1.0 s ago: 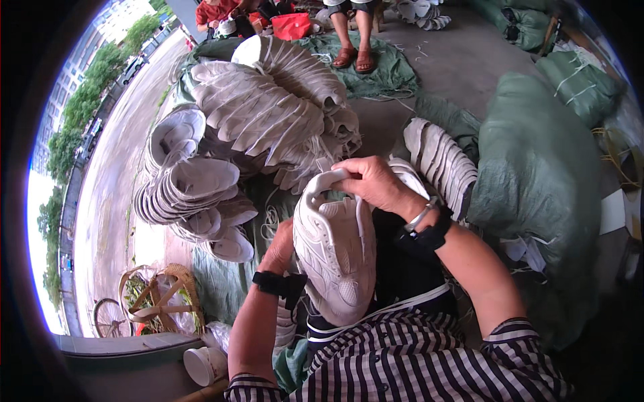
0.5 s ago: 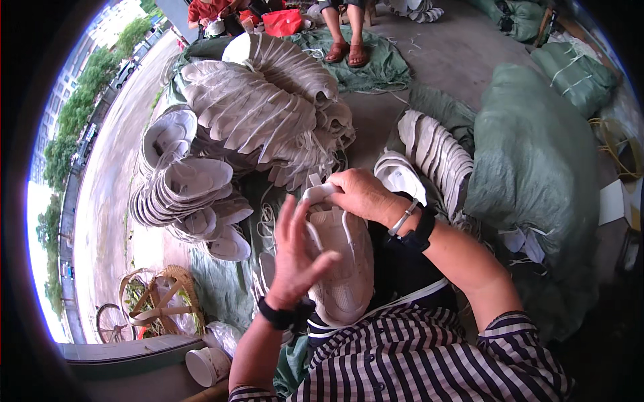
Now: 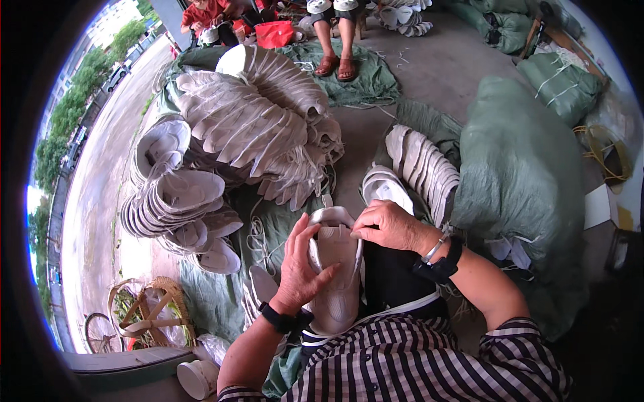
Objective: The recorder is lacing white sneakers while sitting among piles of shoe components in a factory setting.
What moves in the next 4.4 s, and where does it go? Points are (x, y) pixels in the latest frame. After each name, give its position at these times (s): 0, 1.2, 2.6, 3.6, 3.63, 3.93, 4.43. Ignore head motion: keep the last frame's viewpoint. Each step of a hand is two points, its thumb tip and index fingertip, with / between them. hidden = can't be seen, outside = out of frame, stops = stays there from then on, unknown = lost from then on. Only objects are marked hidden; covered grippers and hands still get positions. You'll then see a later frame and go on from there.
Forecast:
white sneaker: (334, 269) (335, 262) (333, 255) stops
white shoelace: hidden hidden (376, 309) (407, 264) (405, 265) (428, 258) (423, 264)
right hand: (358, 235)/(359, 231) (350, 220)/(345, 194) (381, 311)/(388, 308) (484, 224)/(487, 219) (466, 222)/(469, 212) (360, 278)/(354, 277) (363, 295)/(354, 287)

